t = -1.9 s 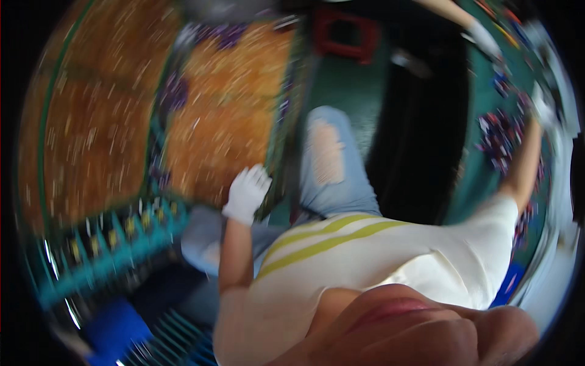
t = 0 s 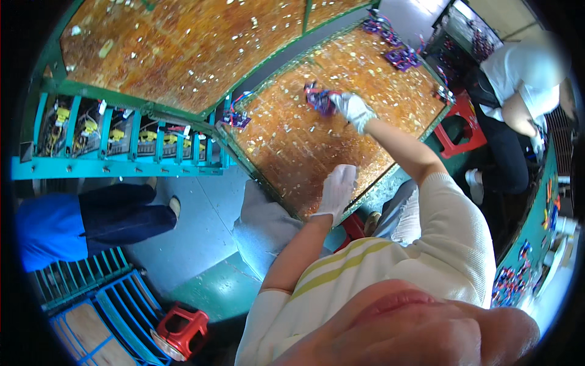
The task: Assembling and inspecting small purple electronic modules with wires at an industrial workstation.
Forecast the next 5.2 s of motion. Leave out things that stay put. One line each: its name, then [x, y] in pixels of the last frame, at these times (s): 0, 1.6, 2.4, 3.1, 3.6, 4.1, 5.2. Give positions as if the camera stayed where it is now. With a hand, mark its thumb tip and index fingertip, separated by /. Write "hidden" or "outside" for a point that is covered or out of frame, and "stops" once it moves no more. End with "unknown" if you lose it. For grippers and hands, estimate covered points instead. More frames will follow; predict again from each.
purple circuit module with wires: [325, 103] [356, 220] [361, 234] [357, 224] [354, 218] [357, 202] [345, 219]
purple circuit module with wires: [315, 96] [339, 155] stops
left hand: [355, 171]/[355, 170] [357, 225]/[366, 208] [377, 224]/[379, 204] [358, 204]/[348, 205] [360, 197]/[357, 202] [349, 179]/[354, 171] [357, 233]/[363, 213]
right hand: [344, 92]/[335, 91] [389, 191]/[382, 184] [379, 220]/[371, 219] [363, 209]/[366, 211] [371, 191]/[373, 184] [354, 192]/[354, 185] [351, 196]/[350, 186]

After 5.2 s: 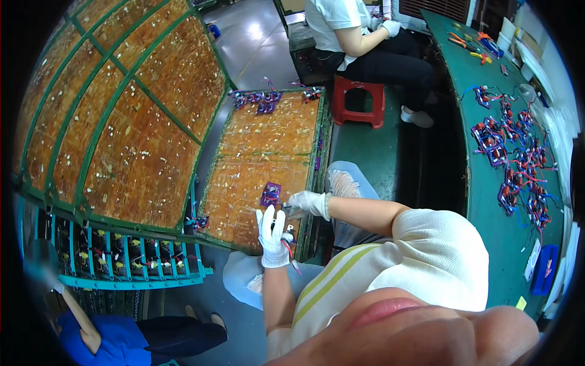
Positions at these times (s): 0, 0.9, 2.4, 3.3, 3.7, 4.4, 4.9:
purple circuit module with wires: [286, 229] [279, 223] [290, 221] [307, 233] [311, 235] [289, 199] [292, 210]
left hand: [288, 229]/[280, 213] [243, 211]/[258, 220] [298, 211]/[294, 202] [314, 210]/[304, 199] [321, 217]/[317, 214] [263, 206]/[286, 205] [279, 208]/[276, 203]
right hand: [285, 213]/[284, 207] [290, 203]/[296, 199] [278, 218]/[263, 204] [280, 205]/[274, 214] [275, 166]/[272, 181] [287, 189]/[290, 182] [289, 200]/[289, 195]

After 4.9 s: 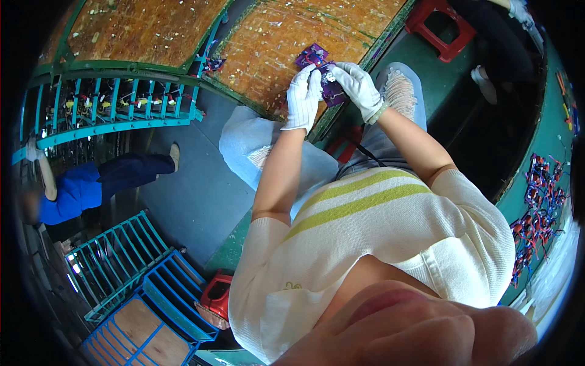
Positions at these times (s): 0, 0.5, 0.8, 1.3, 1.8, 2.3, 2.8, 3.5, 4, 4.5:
purple circuit module with wires: [331, 85] [334, 89] [335, 90] [333, 84] [317, 68] [318, 67] [321, 69] [323, 65] [328, 70] [293, 75]
left hand: [317, 76]/[315, 69] [308, 79]/[318, 69] [318, 80]/[321, 70] [313, 75]/[315, 63] [318, 73]/[308, 66] [311, 73]/[304, 66] [306, 74]/[308, 70] [325, 79]/[319, 69] [312, 71]/[320, 70] [273, 63]/[296, 65]
right hand: [333, 73]/[333, 67] [345, 70]/[338, 70] [348, 71]/[340, 71] [347, 64]/[340, 64] [338, 56]/[337, 53] [335, 67]/[331, 70] [339, 69]/[332, 72] [342, 62]/[337, 69] [338, 58]/[344, 44] [309, 104]/[292, 75]

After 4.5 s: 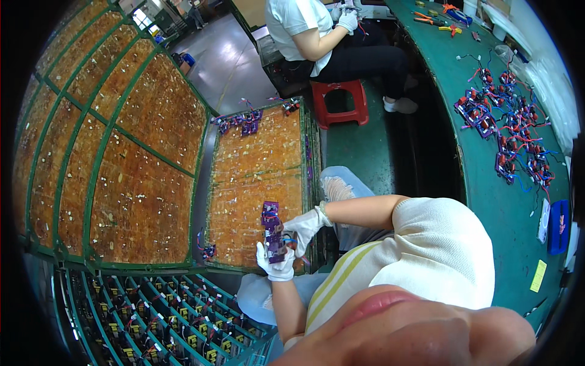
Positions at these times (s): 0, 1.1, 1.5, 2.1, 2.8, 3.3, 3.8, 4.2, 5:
purple circuit module with wires: [275, 242] [286, 223] [291, 216] [285, 229] [313, 180] [442, 60] [459, 70] stops
left hand: [256, 243]/[273, 234] [290, 220]/[283, 216] [292, 218]/[283, 213] [292, 221]/[284, 213] [287, 225]/[274, 219] [288, 229]/[287, 227] [286, 219]/[287, 218] [297, 214]/[293, 217] [270, 220]/[259, 227]
right hand: [300, 256]/[275, 243] [282, 162]/[275, 143] [298, 201]/[275, 181] [271, 229]/[258, 225] [309, 144]/[316, 142] [450, 54]/[459, 58] [395, 59]/[391, 58] [255, 214]/[243, 208] [220, 222]/[228, 230]

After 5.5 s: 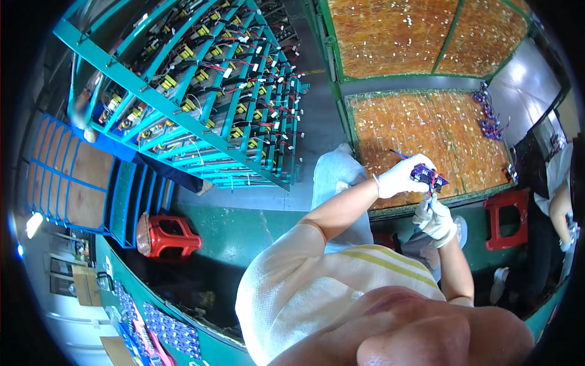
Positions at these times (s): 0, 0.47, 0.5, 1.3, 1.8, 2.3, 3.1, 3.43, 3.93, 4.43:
purple circuit module with wires: [426, 176] [419, 184] [419, 183] [420, 191] [412, 198] [407, 200] [399, 203] [404, 188] [405, 188] [418, 183]
purple circuit module with wires: [396, 142] [410, 167] stops
left hand: [428, 191]/[434, 170] [419, 188]/[424, 182] [419, 184]/[423, 182] [419, 189]/[423, 186] [424, 196]/[418, 199] [419, 178]/[417, 176] [420, 194]/[411, 203] [414, 162]/[403, 174] [402, 155]/[412, 176] [386, 140]/[414, 164]
right hand: [439, 196]/[431, 198] [437, 191]/[438, 188] [437, 189]/[438, 185] [429, 193]/[429, 192] [431, 181]/[432, 175] [418, 204]/[410, 204] [435, 190]/[430, 181] [412, 187]/[436, 175] [407, 189]/[413, 184] [455, 183]/[445, 185]

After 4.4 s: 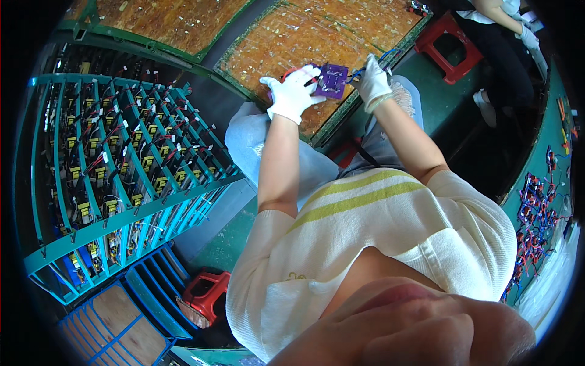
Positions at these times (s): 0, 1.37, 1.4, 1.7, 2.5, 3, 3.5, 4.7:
purple circuit module with wires: [332, 81] hidden hidden hidden [333, 99] [336, 89] [339, 86] [336, 72]
left hand: [266, 73]/[312, 68] [348, 102]/[350, 91] [347, 101]/[349, 90] [352, 95]/[350, 81] [319, 76]/[334, 78] [330, 73]/[316, 74] [320, 74]/[326, 73] [349, 88]/[337, 70]
right hand: [366, 53]/[358, 62] [321, 112]/[316, 100] [322, 111]/[319, 100] [333, 95]/[337, 94] [347, 70]/[347, 80] [340, 76]/[349, 73] [353, 71]/[351, 70] [354, 82]/[357, 82]

